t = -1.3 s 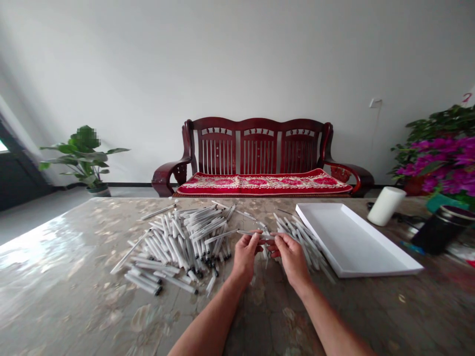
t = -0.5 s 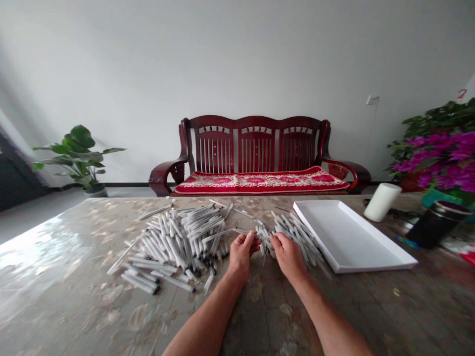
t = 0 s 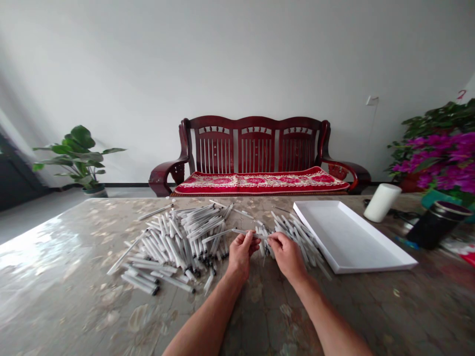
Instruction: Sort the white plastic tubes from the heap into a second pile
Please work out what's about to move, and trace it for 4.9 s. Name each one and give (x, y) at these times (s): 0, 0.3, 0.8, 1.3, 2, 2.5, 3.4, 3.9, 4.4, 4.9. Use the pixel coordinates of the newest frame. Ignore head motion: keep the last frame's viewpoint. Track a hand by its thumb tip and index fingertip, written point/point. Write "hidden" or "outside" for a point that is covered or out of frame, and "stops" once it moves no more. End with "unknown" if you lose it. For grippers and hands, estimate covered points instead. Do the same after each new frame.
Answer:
white plastic tube: hidden hidden hidden hidden hidden hidden (238, 245) (258, 241) stops
left hand: (255, 232)/(254, 234) (255, 232)/(255, 234) (254, 232)/(253, 233) (253, 231)/(252, 237) (256, 232)/(253, 239) (243, 228)/(244, 233) (231, 249)/(233, 246) (252, 244)/(255, 243) (259, 246)/(257, 248) (255, 243)/(256, 244)
right hand: (270, 238)/(267, 242) (271, 236)/(268, 244) (270, 238)/(266, 235) (270, 240)/(265, 237) (268, 241)/(265, 241) (302, 224)/(300, 226) (259, 259)/(254, 255) (279, 231)/(276, 237) (273, 234)/(276, 247) (274, 236)/(272, 244)

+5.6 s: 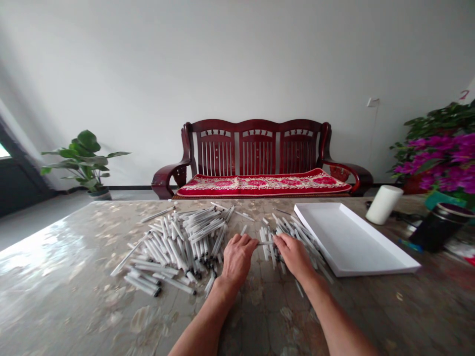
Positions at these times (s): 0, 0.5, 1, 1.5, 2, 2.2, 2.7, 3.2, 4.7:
white plastic tube: (259, 244) (259, 244) (261, 244) (260, 247) (243, 234) (245, 234) (237, 235) (245, 238) (250, 244)
left hand: (256, 246)/(258, 246) (256, 246)/(259, 245) (258, 249)/(260, 249) (255, 248)/(260, 253) (251, 232)/(248, 235) (252, 233)/(249, 236) (243, 228)/(240, 237) (253, 234)/(250, 239) (251, 247)/(256, 238)
right hand: (275, 236)/(276, 250) (274, 237)/(278, 251) (276, 241)/(271, 238) (281, 235)/(275, 233) (274, 240)/(271, 248) (270, 239)/(270, 255) (273, 242)/(269, 242) (269, 242)/(263, 243) (290, 229)/(287, 232)

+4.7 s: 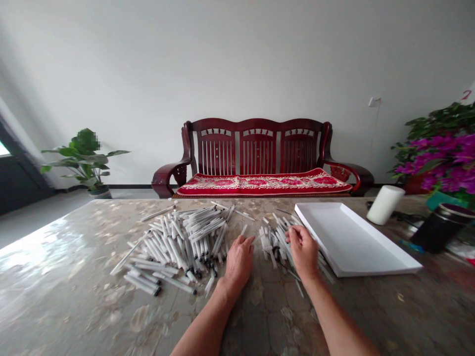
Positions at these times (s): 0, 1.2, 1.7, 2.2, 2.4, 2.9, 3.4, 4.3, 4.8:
white plastic tube: (250, 243) (257, 258) stops
white plastic tube: hidden hidden (256, 242) (248, 234) (248, 235) (246, 238) stops
left hand: (252, 246)/(256, 237) (228, 243)/(232, 242) (249, 244)/(256, 242) (249, 235)/(252, 240) (252, 231)/(251, 235) (254, 233)/(250, 240) stops
right hand: (290, 228)/(287, 232) (271, 242)/(267, 243) (273, 241)/(269, 244) (277, 239)/(273, 240) (276, 237)/(273, 243) (265, 244)/(265, 256) (267, 241)/(264, 248) (268, 241)/(264, 240) (269, 243)/(264, 242)

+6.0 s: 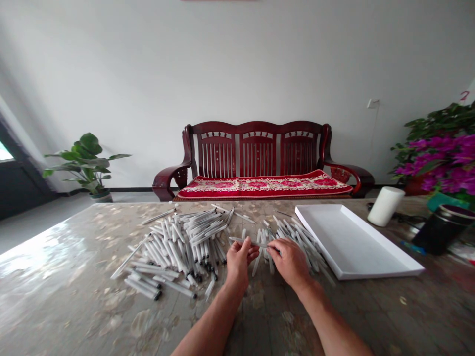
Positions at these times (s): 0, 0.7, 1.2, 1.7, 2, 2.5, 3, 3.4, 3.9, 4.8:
white plastic tube: hidden hidden hidden (247, 233) (244, 236) (242, 237) (242, 238) (242, 238) (241, 239) (238, 238)
left hand: (252, 236)/(247, 246) (252, 242)/(252, 237) (238, 251)/(243, 245) (259, 238)/(257, 238) (257, 236)/(254, 243) (254, 237)/(250, 243) (255, 238)/(252, 243) (255, 238)/(253, 243) (255, 237)/(251, 245) (252, 235)/(248, 245)
right hand: (270, 247)/(266, 248) (288, 239)/(290, 248) (258, 265)/(254, 263) (264, 247)/(264, 260) (265, 247)/(266, 259) (268, 243)/(266, 252) (270, 243)/(265, 244) (269, 244)/(265, 243) stops

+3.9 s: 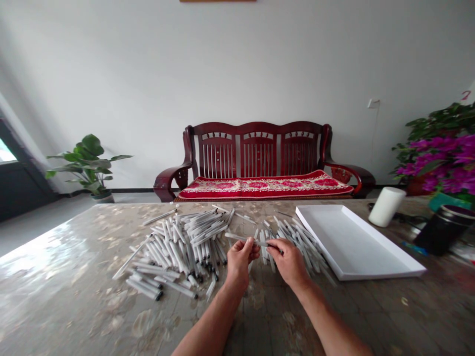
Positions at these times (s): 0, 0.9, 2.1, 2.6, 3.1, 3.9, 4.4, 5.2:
white plastic tube: (242, 239) (238, 239) (258, 251) (252, 256) hidden hidden hidden hidden
white plastic tube: hidden hidden hidden hidden hidden (235, 241) (250, 236) (243, 237)
left hand: (255, 238)/(252, 246) (252, 236)/(249, 246) (266, 252)/(264, 255) (245, 243)/(251, 239) (230, 244)/(234, 241) (236, 260)/(237, 249) (254, 240)/(253, 244) (258, 237)/(255, 245)
right hand: (268, 245)/(264, 244) (270, 248)/(266, 243) (271, 246)/(272, 260) (281, 240)/(277, 239) (239, 275)/(232, 256) (265, 252)/(260, 251) (264, 248)/(260, 255) (267, 245)/(265, 248)

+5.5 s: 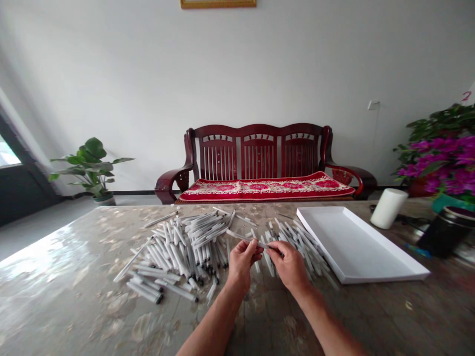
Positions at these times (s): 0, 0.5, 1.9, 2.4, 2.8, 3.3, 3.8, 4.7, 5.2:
white plastic tube: (243, 239) (243, 240) (232, 238) (253, 242) hidden hidden hidden hidden hidden
left hand: (258, 239)/(256, 247) (260, 240)/(257, 247) (243, 234)/(241, 242) (261, 253)/(266, 258) (270, 255)/(274, 269) (256, 244)/(257, 240) (229, 242)/(230, 234) (236, 239)/(238, 240) (251, 253)/(256, 250)
right hand: (268, 246)/(265, 246) (270, 244)/(267, 251) (284, 239)/(282, 244) (289, 234)/(283, 233) (290, 232)/(284, 240) (280, 243)/(274, 240) (259, 264)/(252, 259) (272, 252)/(267, 250) (272, 244)/(273, 255)

